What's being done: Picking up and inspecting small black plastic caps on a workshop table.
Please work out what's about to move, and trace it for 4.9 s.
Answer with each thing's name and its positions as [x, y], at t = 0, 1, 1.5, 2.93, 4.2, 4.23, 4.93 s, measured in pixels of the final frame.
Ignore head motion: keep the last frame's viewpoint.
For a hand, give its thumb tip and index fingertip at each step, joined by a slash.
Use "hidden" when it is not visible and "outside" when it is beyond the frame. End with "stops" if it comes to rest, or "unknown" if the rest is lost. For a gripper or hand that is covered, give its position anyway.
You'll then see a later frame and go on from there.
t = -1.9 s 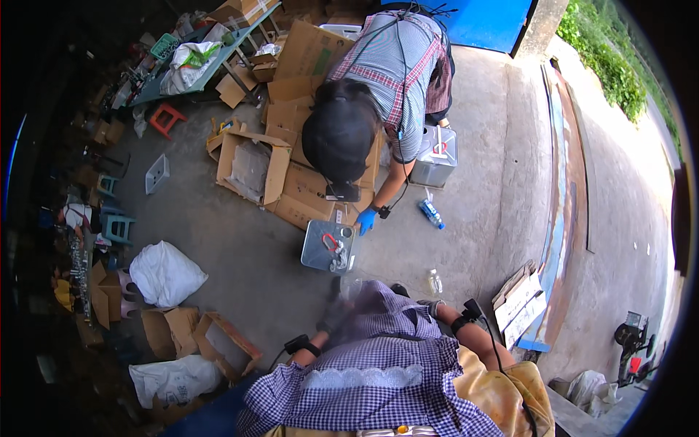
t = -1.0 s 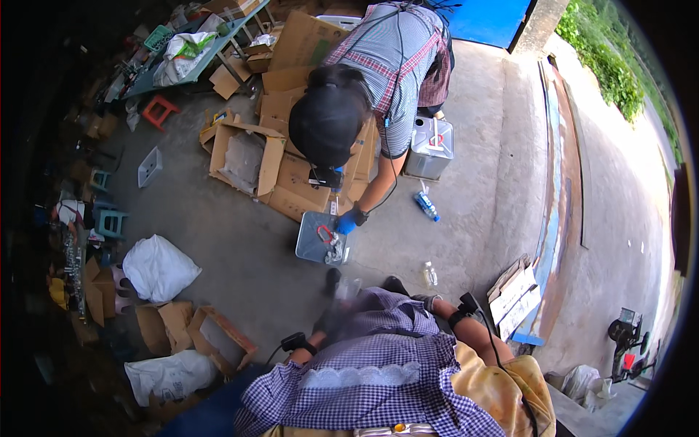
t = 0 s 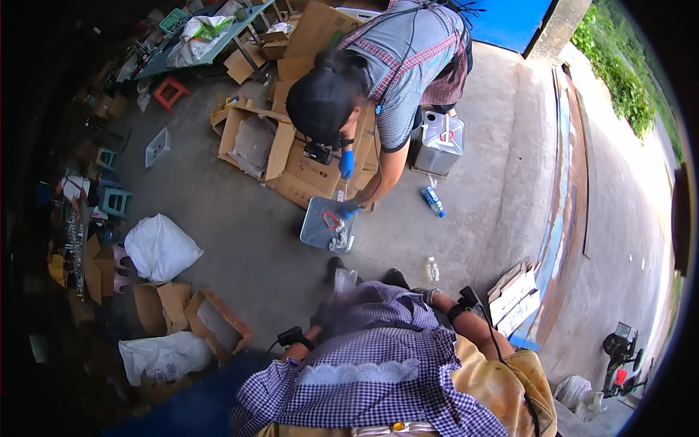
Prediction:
left hand: [345, 297]/[340, 295] [347, 297]/[341, 294] [351, 295]/[346, 291] [353, 291]/[349, 288] [385, 248]/[381, 244] [388, 246]/[384, 242] [394, 240]/[391, 236]

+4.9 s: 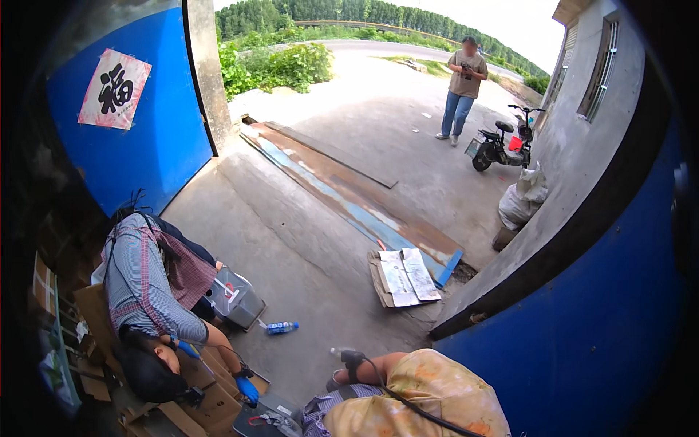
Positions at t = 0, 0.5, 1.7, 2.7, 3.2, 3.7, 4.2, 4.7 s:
square metal can with red handle and crumpled wrap on top: [265, 420] [265, 420] [265, 420] [265, 420] [265, 422] [267, 418] [261, 375] [252, 363]
clear cut-off bottle-top funnel: hidden hidden outside outside outside outside [249, 405] [248, 393]
left hand: [286, 392]/[283, 392] [286, 395]/[282, 395] outside outside outside outside [255, 403]/[259, 403] [254, 391]/[258, 390]
right hand: [326, 387]/[321, 386] [330, 385]/[325, 384] [356, 378]/[355, 377] [269, 415]/[266, 410] [260, 422]/[263, 419] [267, 427]/[267, 425] [258, 383]/[258, 380] [247, 366]/[254, 368]

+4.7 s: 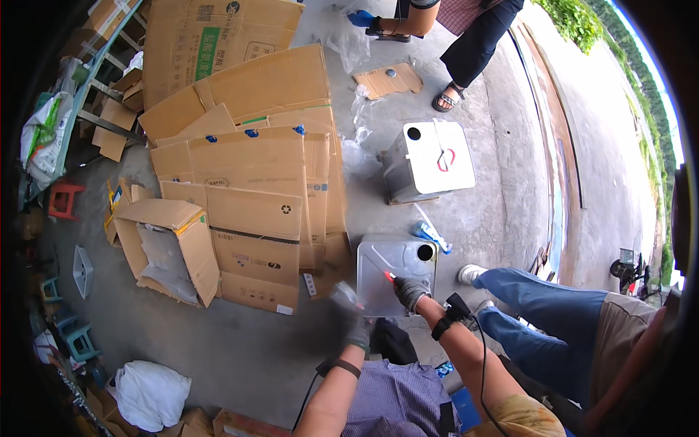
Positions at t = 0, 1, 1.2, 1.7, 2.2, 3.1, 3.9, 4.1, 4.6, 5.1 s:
square metal can with red handle and crumpled wrap on top: [396, 275] [405, 246] stops
clear cut-off bottle-top funnel: [346, 296] [331, 289] [328, 321] [328, 390] [357, 396] [444, 387] [511, 291] [524, 254] [530, 243] [559, 195]
left hand: [361, 304]/[363, 302] [346, 303]/[346, 303] [335, 343]/[335, 340] [326, 416]/[318, 407] [357, 418]/[347, 407] [441, 418]/[431, 412] [524, 308]/[517, 305] [532, 269]/[528, 267] [539, 258]/[535, 257] [571, 210]/[565, 214]
right hand: [393, 281]/[395, 284] [403, 301]/[402, 295] [401, 351]/[402, 344] [415, 425]/[412, 420] [434, 417]/[430, 410] [542, 389]/[534, 388] [548, 283]/[540, 278] [546, 228]/[541, 224] [535, 228]/[531, 226] [567, 192]/[563, 190]

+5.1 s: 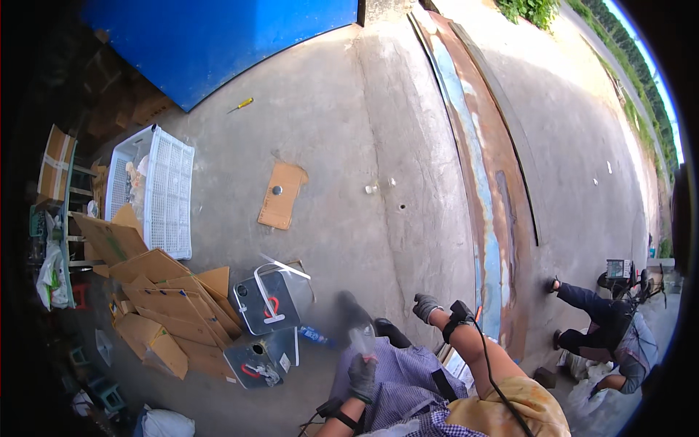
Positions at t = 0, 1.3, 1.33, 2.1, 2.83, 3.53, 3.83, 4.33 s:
clear cut-off bottle-top funnel: [363, 341] [314, 291] [314, 291] [297, 153] [273, 256] [264, 383] [247, 379] [250, 374]
small clear plastic bottle with white neck: [380, 187] [380, 187] [380, 187] [370, 217] [361, 293] [371, 381] [333, 406] [333, 396]
left hand: [372, 358]/[370, 359] [326, 285]/[324, 288] [326, 285]/[324, 288] [310, 169]/[313, 170] [302, 293]/[292, 280] [274, 389]/[273, 389] [255, 383]/[259, 384] [260, 381]/[257, 378]
right hand: [415, 308]/[416, 301] [384, 182]/[379, 169] [384, 183]/[380, 170] [372, 187]/[355, 186] [391, 322]/[377, 271] [355, 418]/[355, 394] [304, 433]/[311, 414] [309, 433]/[314, 410]

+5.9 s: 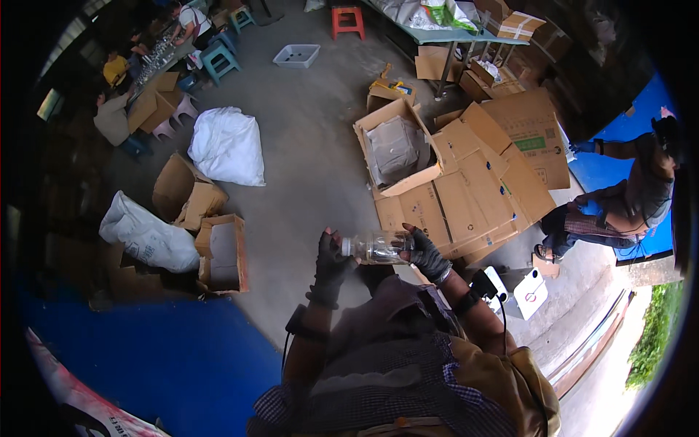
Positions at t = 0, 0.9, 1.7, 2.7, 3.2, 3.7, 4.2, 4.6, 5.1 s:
small clear plastic bottle with white neck: [377, 248] [262, 80] [313, 17] outside outside stops
yellow utility knife: hidden hidden hidden outside [401, 2] outside outside stops
left hand: [355, 259]/[331, 230] [259, 102]/[259, 101] [309, 26]/[309, 28] outside outside outside stops
right hand: [400, 255]/[402, 225] [284, 81]/[286, 83] [316, 33]/[325, 29] outside/[388, 2] [401, 6]/[405, 8] [385, 3]/[387, 3] outside stops

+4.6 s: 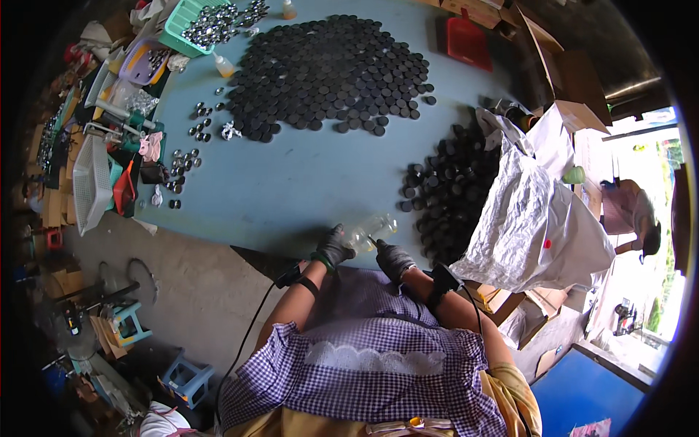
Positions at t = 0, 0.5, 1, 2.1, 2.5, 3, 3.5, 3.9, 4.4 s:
small clear plastic bottle with white neck: [371, 232] [375, 227] [378, 223] [377, 221] [377, 221] [377, 218] [366, 224] [374, 218] [375, 215]
yellow utility knife: [375, 243] [372, 241] [389, 233] [388, 227] [387, 226] [388, 223] stops
left hand: [355, 254]/[341, 225] [372, 250]/[359, 224] [374, 241]/[362, 216] [369, 239]/[361, 217] [367, 237]/[360, 218] [372, 237]/[360, 211] [333, 212]/[321, 205] [374, 239]/[362, 209] [370, 234]/[361, 211]
right hand: [380, 254]/[380, 246] [379, 248]/[379, 245] [395, 244]/[394, 239] [392, 242]/[392, 238] [389, 244]/[390, 239] [390, 238]/[391, 233] [389, 228]/[390, 227] stops

